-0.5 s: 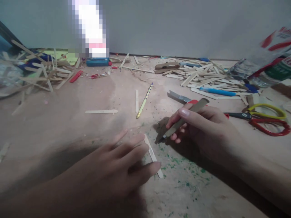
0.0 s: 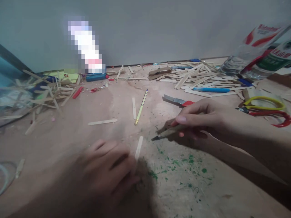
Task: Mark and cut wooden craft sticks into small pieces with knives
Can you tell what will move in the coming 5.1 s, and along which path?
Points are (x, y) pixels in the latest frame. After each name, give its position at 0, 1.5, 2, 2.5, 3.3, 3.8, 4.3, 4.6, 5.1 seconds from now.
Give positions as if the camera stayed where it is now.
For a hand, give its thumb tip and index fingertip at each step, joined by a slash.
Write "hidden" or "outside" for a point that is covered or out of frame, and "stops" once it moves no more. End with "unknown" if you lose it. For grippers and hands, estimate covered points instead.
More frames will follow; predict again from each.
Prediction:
wooden-handled carving knife: (175, 130) (158, 133) (160, 132) (163, 131) (181, 146) (175, 148) (172, 150) stops
wooden craft stick: (137, 155) hidden hidden hidden (150, 155) stops
right hand: (171, 120)/(176, 134) (152, 132)/(157, 143) unknown

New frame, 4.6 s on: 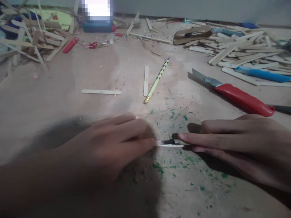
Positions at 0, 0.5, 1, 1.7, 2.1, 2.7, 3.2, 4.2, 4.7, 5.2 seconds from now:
wooden-handled carving knife: (188, 144) (189, 143) (189, 144) (188, 145) (189, 145) (188, 145) (188, 147) (195, 142) (193, 145) (190, 148)
wooden craft stick: (159, 144) (158, 143) (157, 145) (157, 145) (157, 145) (157, 144) (157, 146) (159, 149) (159, 147) (153, 149)
left hand: (145, 144)/(156, 147) (145, 144)/(155, 148) (144, 145)/(149, 152) (144, 145)/(147, 152) (144, 144)/(146, 151) (144, 145)/(152, 149) (142, 143)/(145, 151) (145, 162)/(155, 170) (148, 155)/(141, 157) (156, 171)/(157, 124)
right hand: (203, 148)/(172, 140) (202, 146)/(173, 138) (201, 148)/(172, 140) (202, 148)/(171, 141) (204, 149)/(174, 144) (203, 145)/(174, 144) (197, 148)/(171, 148) (204, 144)/(178, 144) unknown

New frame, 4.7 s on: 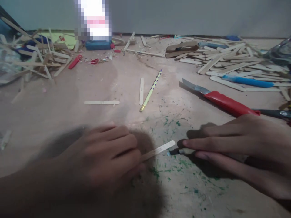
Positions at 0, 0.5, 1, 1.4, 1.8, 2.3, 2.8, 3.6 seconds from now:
wooden-handled carving knife: (184, 150) (181, 152) (176, 152) (173, 153) (175, 153) (173, 153) (172, 152) (185, 153)
wooden craft stick: (155, 152) (150, 155) stops
left hand: (145, 160)/(139, 162) (153, 175)/(153, 131) (154, 176)/(152, 131) (156, 176)/(154, 132) (157, 179)/(153, 131) (157, 179)/(154, 131) (156, 180)/(153, 132) (156, 182)/(152, 131)

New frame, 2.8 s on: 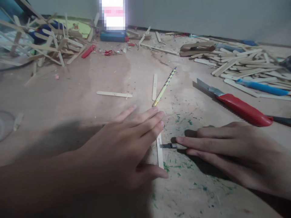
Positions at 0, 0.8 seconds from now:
wooden-handled carving knife: (186, 147) (200, 149)
right hand: (197, 150)/(175, 151) (197, 151)/(177, 144)

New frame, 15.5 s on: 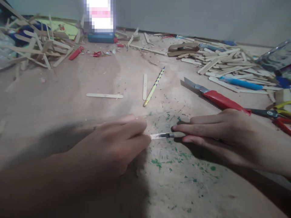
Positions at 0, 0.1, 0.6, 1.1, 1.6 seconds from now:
left hand: (138, 138)/(148, 144) (138, 137)/(149, 144) (137, 137)/(140, 152) (139, 138)/(147, 144) (139, 138)/(147, 145)

